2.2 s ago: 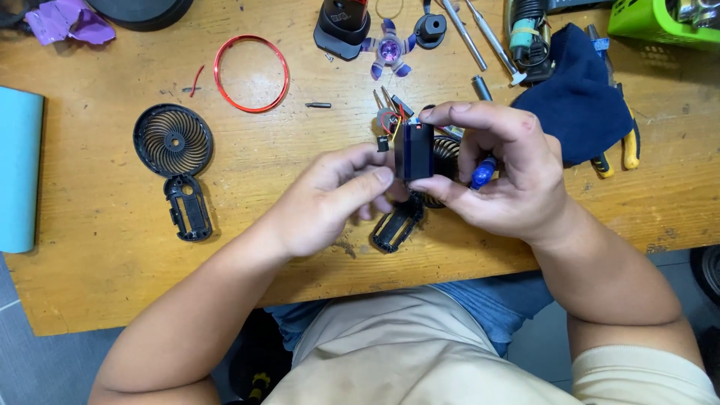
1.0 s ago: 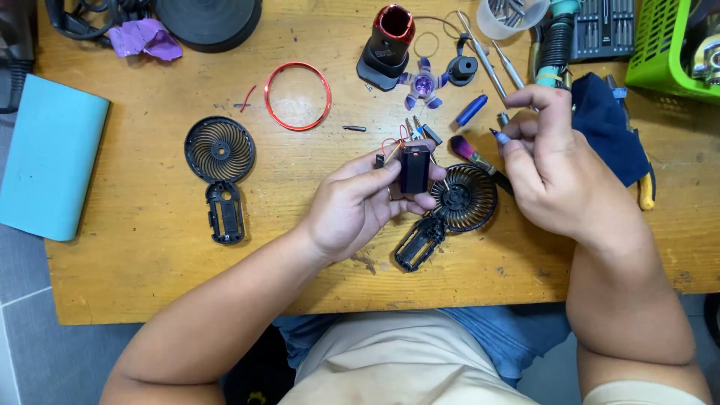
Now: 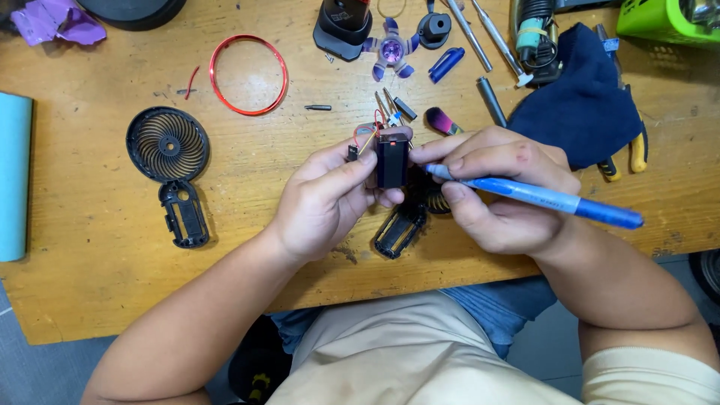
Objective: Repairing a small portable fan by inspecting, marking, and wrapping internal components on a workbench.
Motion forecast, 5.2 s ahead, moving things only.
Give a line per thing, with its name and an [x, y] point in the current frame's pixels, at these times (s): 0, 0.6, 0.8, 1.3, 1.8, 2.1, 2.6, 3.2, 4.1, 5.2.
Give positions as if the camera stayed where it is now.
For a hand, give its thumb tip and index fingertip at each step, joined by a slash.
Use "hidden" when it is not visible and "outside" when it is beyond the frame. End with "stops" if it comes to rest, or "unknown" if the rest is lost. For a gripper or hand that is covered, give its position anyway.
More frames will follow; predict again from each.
black battery module with wires: [391, 160] [395, 165] [396, 166] [398, 166] [400, 156] [408, 158] stops
blue marker pen: [534, 196] [529, 180] [527, 181] [520, 187] [526, 182] [523, 191] [511, 209] [520, 205] [518, 213] [499, 223]
left hand: [371, 155]/[403, 133] [378, 165]/[407, 137] [380, 166]/[410, 137] [380, 168]/[408, 137] [381, 167]/[405, 126] [393, 173]/[406, 127] [397, 178]/[404, 130] stops
right hand: [443, 179]/[452, 171] [458, 174]/[466, 152] [456, 171]/[466, 152] [447, 173]/[457, 156] [461, 171]/[468, 147] [456, 176]/[464, 152] [452, 194]/[455, 169] [457, 186]/[464, 165] [457, 200]/[459, 173] [443, 211]/[444, 188]

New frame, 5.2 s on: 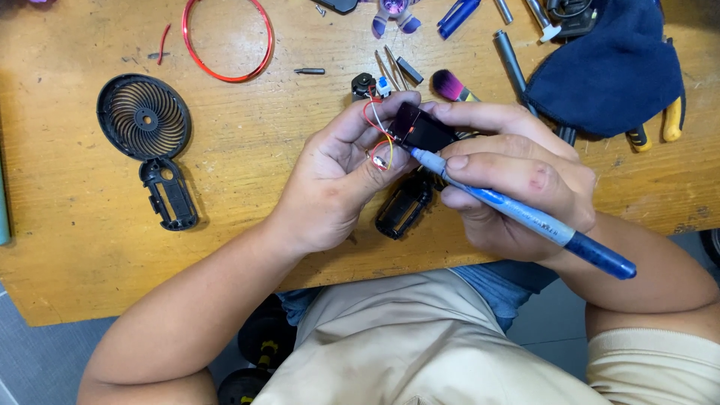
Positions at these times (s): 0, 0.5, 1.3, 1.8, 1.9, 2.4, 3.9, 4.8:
black battery module with wires: [420, 129] [419, 131] [408, 135] [409, 139] [409, 140] [409, 140] [417, 130] [418, 136]
blue marker pen: [520, 210] [528, 211] [571, 186] [542, 196] [541, 195] [536, 194] [530, 195] [530, 204]
left hand: [400, 157]/[409, 100] [404, 158]/[411, 102] [383, 148]/[413, 97] [387, 150]/[413, 105] [388, 150]/[414, 105] [388, 152]/[414, 107] [401, 154]/[415, 92] [399, 157]/[412, 96]
right hand: [453, 196]/[455, 169] [457, 193]/[463, 166] [494, 171]/[499, 142] [469, 176]/[473, 147] [468, 174]/[473, 146] [460, 172]/[468, 146] [453, 177]/[461, 152] [453, 186]/[461, 158]

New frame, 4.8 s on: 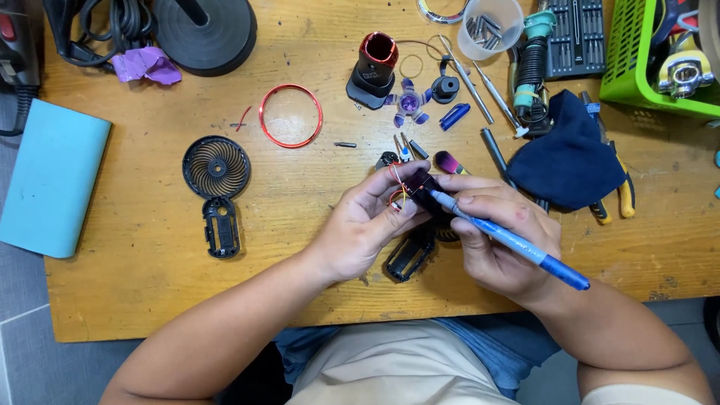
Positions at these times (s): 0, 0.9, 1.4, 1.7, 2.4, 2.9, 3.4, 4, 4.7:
right hand: [453, 224]/[458, 205] [467, 220]/[470, 202] [479, 227]/[472, 202] [474, 226]/[471, 198] [468, 220]/[467, 196] [466, 218]/[466, 194] [463, 217]/[466, 198] [464, 217]/[464, 200] [457, 230]/[457, 207]

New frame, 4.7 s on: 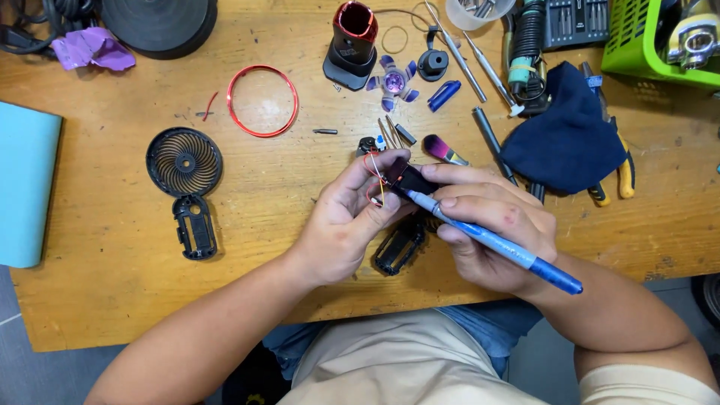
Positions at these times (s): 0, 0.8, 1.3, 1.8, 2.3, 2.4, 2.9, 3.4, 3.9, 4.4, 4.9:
blue marker pen: [494, 241] [484, 241] [484, 239] [498, 235] [499, 234] [500, 233] [494, 237] [502, 232] [521, 216] [515, 230] [513, 222]
left hand: [395, 200]/[403, 158] [396, 200]/[402, 157] [395, 202]/[403, 158] [397, 202]/[403, 159] [398, 202]/[404, 159] [397, 202]/[404, 159] [398, 203]/[405, 160] [398, 203]/[407, 157] [397, 197]/[409, 151] [390, 186]/[408, 144] [386, 191]/[406, 152]
right hand: [445, 232]/[445, 205] [441, 230]/[440, 204] [438, 230]/[437, 205] [449, 222]/[450, 198] [451, 220]/[452, 195] [450, 221]/[451, 197] [448, 222]/[449, 198] [448, 219]/[447, 196] [466, 206]/[468, 183] [466, 216]/[468, 190] [459, 209]/[458, 191]

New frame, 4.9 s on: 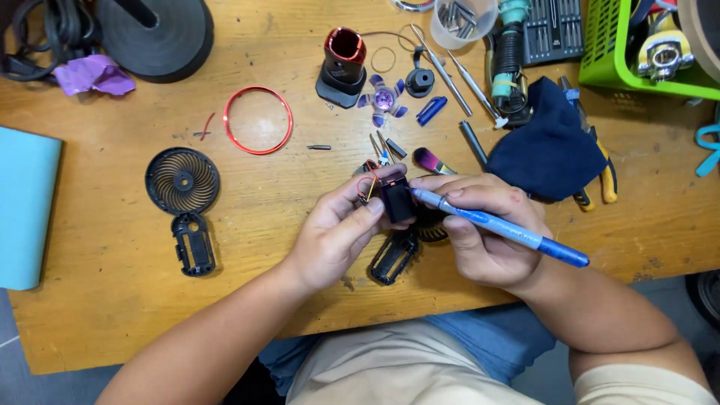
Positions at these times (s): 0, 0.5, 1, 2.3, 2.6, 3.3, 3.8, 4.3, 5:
blue marker pen: [499, 227] [499, 232] [491, 222] [491, 222] [455, 189] [453, 190] [482, 194] [494, 233] [483, 238]
left hand: [381, 201]/[398, 163] [380, 204]/[397, 162] [373, 198]/[397, 164] [384, 204]/[398, 165] [386, 206]/[393, 166] [384, 207]/[387, 166] [388, 202]/[385, 172] [390, 202]/[389, 176] [391, 205]/[390, 177]
right hand: [449, 217]/[447, 199] [455, 227]/[453, 206] [437, 217]/[436, 197] [452, 209]/[447, 194] [402, 219]/[430, 182] [416, 200]/[429, 188] [451, 204]/[451, 171] [437, 225]/[440, 203] [427, 226]/[429, 209]

